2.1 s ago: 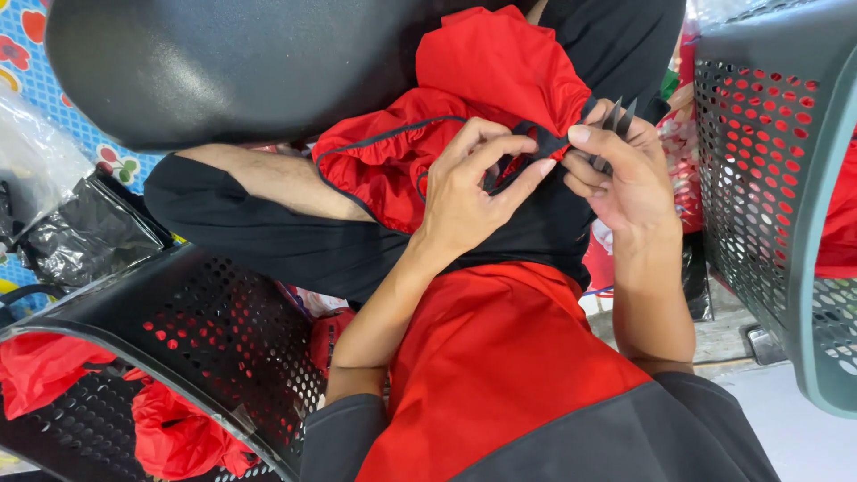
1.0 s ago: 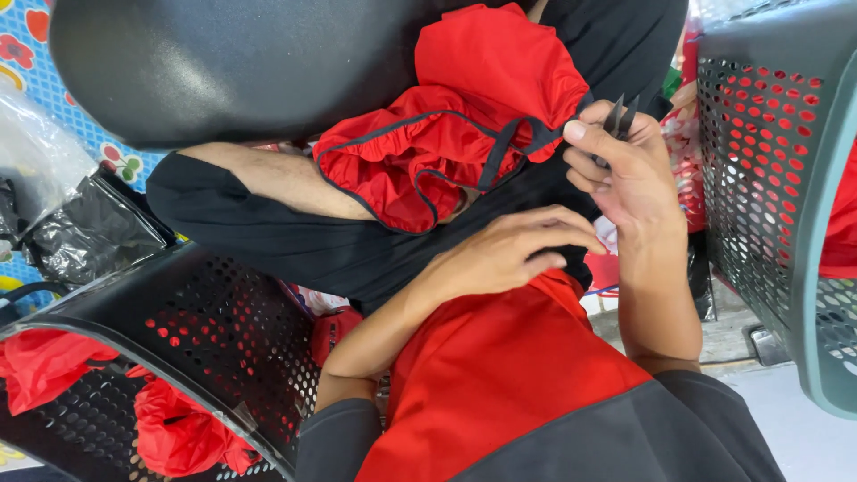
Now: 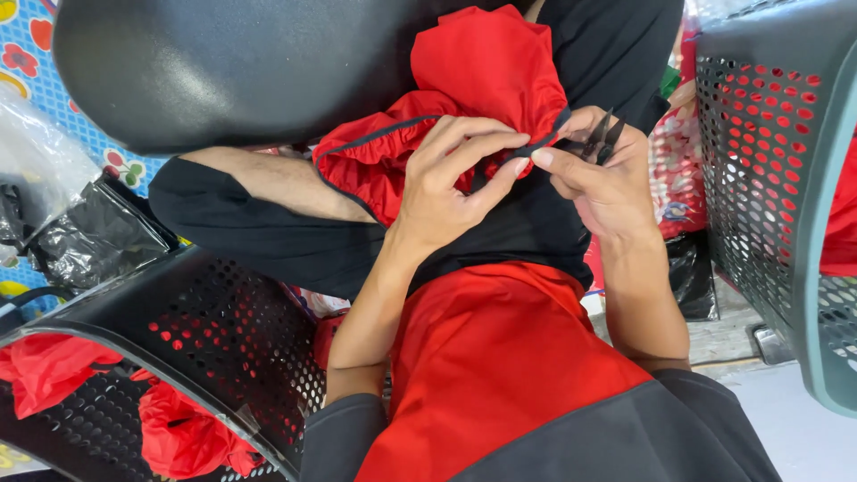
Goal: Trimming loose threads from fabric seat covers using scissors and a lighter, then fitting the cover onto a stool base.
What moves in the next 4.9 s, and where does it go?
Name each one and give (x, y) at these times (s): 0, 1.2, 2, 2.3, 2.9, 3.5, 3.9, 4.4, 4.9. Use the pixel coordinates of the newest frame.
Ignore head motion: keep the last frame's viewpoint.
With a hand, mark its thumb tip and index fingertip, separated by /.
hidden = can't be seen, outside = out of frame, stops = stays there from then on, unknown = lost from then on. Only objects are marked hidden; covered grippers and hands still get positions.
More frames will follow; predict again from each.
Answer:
black thread snips: (601, 141) (592, 144) (525, 189) (526, 186) (526, 184) (525, 184) (536, 192) (602, 109) (615, 104)
left hand: (526, 158)/(530, 133) (501, 144)/(509, 151) (515, 147)/(507, 139) (519, 150)/(510, 140) (515, 143)/(511, 142) (513, 146)/(512, 147) (512, 139)/(512, 141) (539, 190)/(545, 181) (588, 269)/(582, 267)
right hand: (535, 158)/(552, 141) (529, 161)/(544, 144) (523, 192)/(517, 157) (527, 180)/(521, 165) (526, 174)/(523, 162) (526, 175)/(524, 164) (536, 181)/(529, 166) (565, 109)/(577, 114) (586, 100)/(577, 105)

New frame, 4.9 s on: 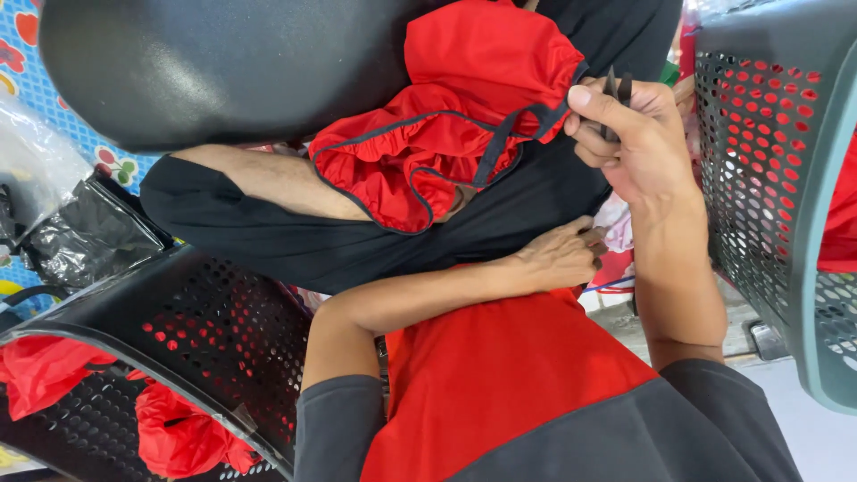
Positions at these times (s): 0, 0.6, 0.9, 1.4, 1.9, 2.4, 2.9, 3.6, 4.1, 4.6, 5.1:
red fabric seat cover: (451, 107) (456, 86) (455, 90) (455, 91) (492, 82) (469, 95) (453, 100) (433, 103) (451, 102) stops
black thread snips: (615, 99) (616, 103) (607, 115) (682, 122) hidden hidden hidden hidden hidden hidden hidden
green lighter: (632, 171) (632, 171) (632, 171) (632, 171) (632, 171) (642, 165) (644, 154) (533, 173) (564, 179) (562, 171) (541, 182)
left hand: (588, 265)/(583, 263) (546, 148)/(512, 120) (540, 144)/(533, 121) (532, 144)/(534, 129) (535, 135)/(531, 104) (539, 157)/(537, 124) (520, 165)/(536, 125) (497, 147)/(513, 130) (525, 146)/(550, 124) (535, 145)/(559, 119) (534, 159)/(549, 116)
right hand: (586, 95)/(576, 101) (594, 102)/(588, 109) (576, 112)/(572, 118) (669, 120)/(681, 101) (626, 179)/(630, 168) (630, 162)/(644, 152) (619, 161)/(663, 140) (533, 154)/(574, 112) (596, 143)/(547, 172) (589, 138)/(539, 170) (577, 141)/(530, 174)

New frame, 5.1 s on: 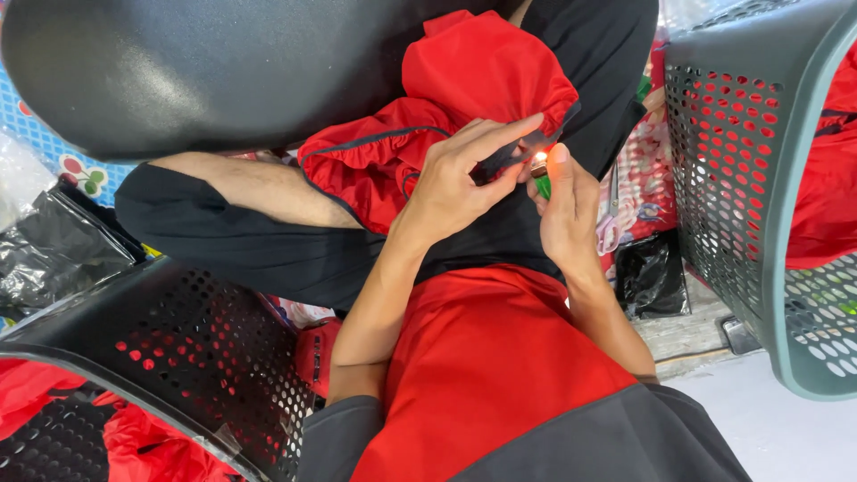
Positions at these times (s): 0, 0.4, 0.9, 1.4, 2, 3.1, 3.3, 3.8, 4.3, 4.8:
red fabric seat cover: (445, 107) (444, 108) (443, 106) (440, 104) (434, 112) (430, 120) (439, 115) (439, 105) (427, 116) (431, 108)
green lighter: (541, 179) (547, 178) (586, 173) (586, 174) (565, 171) (545, 181) (556, 165) (597, 132) (606, 112) (601, 92)
left hand: (525, 162)/(541, 119) (517, 172)/(535, 115) (528, 167)/(529, 119) (508, 141)/(511, 123) (454, 160)/(460, 158) (419, 209)/(430, 198) (417, 201)/(415, 201) (381, 177)/(378, 148) (346, 152)/(356, 157) (382, 112)/(361, 90)
right hand: (564, 145)/(518, 177) (571, 147)/(523, 176) (618, 141)/(565, 157) (539, 148)/(576, 120) (513, 136)/(528, 138) (546, 131)/(540, 151) (567, 115)/(555, 137) (539, 113)/(553, 95) (562, 111)/(562, 126) (562, 75)/(560, 90)

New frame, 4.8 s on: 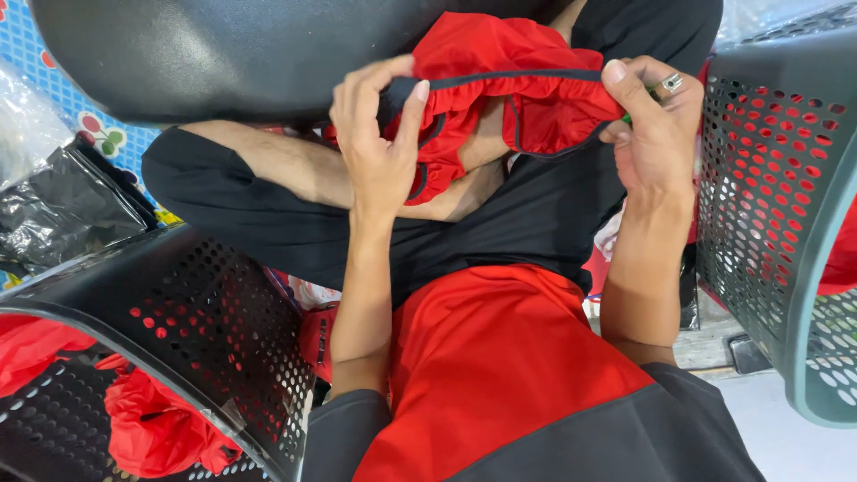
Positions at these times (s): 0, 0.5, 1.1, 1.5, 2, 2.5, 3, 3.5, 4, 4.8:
red fabric seat cover: (475, 91) (470, 96) (464, 120) (459, 146) (451, 153) (455, 168) (470, 153) (475, 146) (473, 142) (488, 139)
green lighter: (659, 92) (647, 100) (630, 168) (617, 224) (577, 246) (602, 246) (612, 219) (578, 262) (569, 237) (549, 246)
left hand: (425, 91)/(407, 64) (567, 157)/(568, 137) (555, 193)/(553, 176) (547, 200)/(532, 183) (510, 193)/(509, 176) (507, 211)/(517, 207) (501, 212)/(510, 207) (495, 199)/(504, 203) (497, 197)/(502, 204) (514, 206)/(502, 183)
right hand: (618, 70)/(612, 86) (618, 71)/(616, 89) (570, 166)/(577, 124) (553, 196)/(563, 188) (516, 236)/(541, 203) (550, 216)/(557, 212) (561, 200)/(569, 191) (524, 226)/(540, 202) (537, 196)/(535, 197) (528, 200)/(526, 198)

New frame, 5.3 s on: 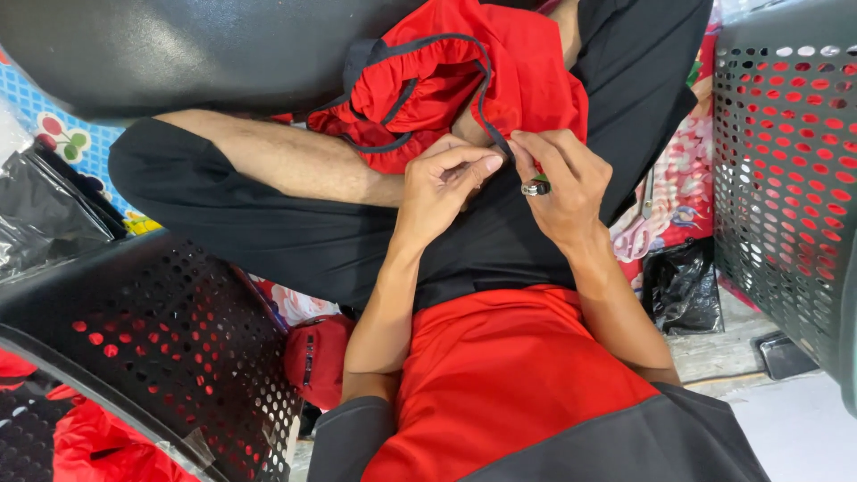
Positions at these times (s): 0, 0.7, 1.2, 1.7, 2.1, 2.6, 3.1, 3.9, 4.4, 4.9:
green lighter: (536, 186) (567, 183) (565, 172) (649, 202) hidden hidden hidden hidden hidden hidden
pink-handled scissors: (641, 222) (641, 222) (641, 222) (639, 220) (638, 219) (639, 220) (639, 222) (543, 235) (539, 227) (536, 226)
left hand: (494, 163)/(496, 153) (491, 155)/(492, 155) (499, 142)/(503, 143) (501, 139)/(505, 144) (499, 139)/(506, 143) (491, 139)/(496, 144) (483, 141)/(490, 145) (482, 140)/(485, 145) stops
right hand: (518, 134)/(512, 130) (526, 149)/(528, 138) (530, 133)/(537, 111) (643, 196)/(644, 181) (635, 224)/(641, 220) (626, 234)/(649, 227) (611, 243)/(635, 245) (547, 283)/(548, 265) (548, 270)/(544, 259) (546, 273)/(542, 263)

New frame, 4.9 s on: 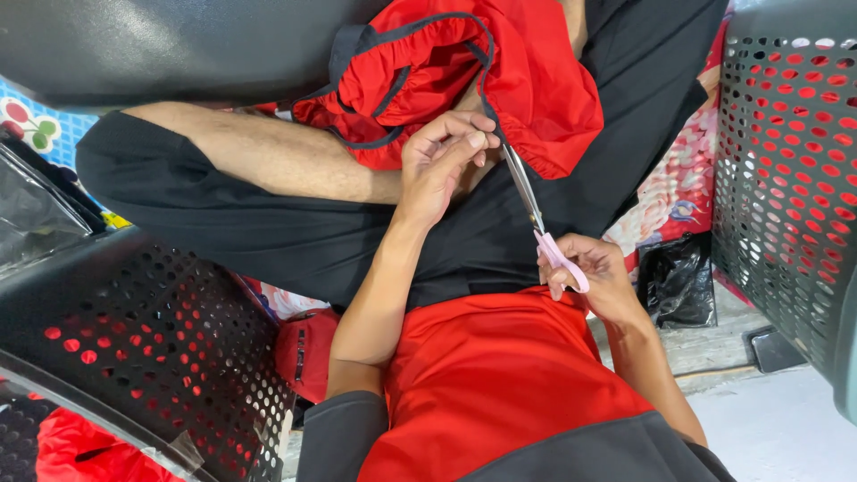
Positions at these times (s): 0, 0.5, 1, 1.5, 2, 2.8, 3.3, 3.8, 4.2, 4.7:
red fabric seat cover: (462, 74) (461, 75) (461, 75) (459, 75) (461, 76) (461, 76) (461, 76) (457, 80) (494, 87) (476, 102)
pink-handled scissors: (540, 228) (538, 224) (536, 225) (533, 221) (536, 222) (696, 182) (678, 192) stops
left hand: (478, 136)/(482, 140) (479, 137)/(483, 140) (475, 135)/(478, 140) (483, 137)/(482, 147) (455, 126)/(460, 135) (95, 267)/(82, 262) (209, 279)/(233, 273) (124, 236)/(71, 231) (506, 137)/(508, 128) (448, 122)/(449, 131)
right hand: (549, 275)/(545, 263) (549, 268)/(545, 259) (547, 269)/(546, 262) (547, 261)/(543, 258) (551, 257)/(546, 258) (672, 205)/(679, 201) (664, 189)/(672, 187) (526, 169)/(539, 165) (567, 169)/(576, 153) (604, 137)/(588, 156)

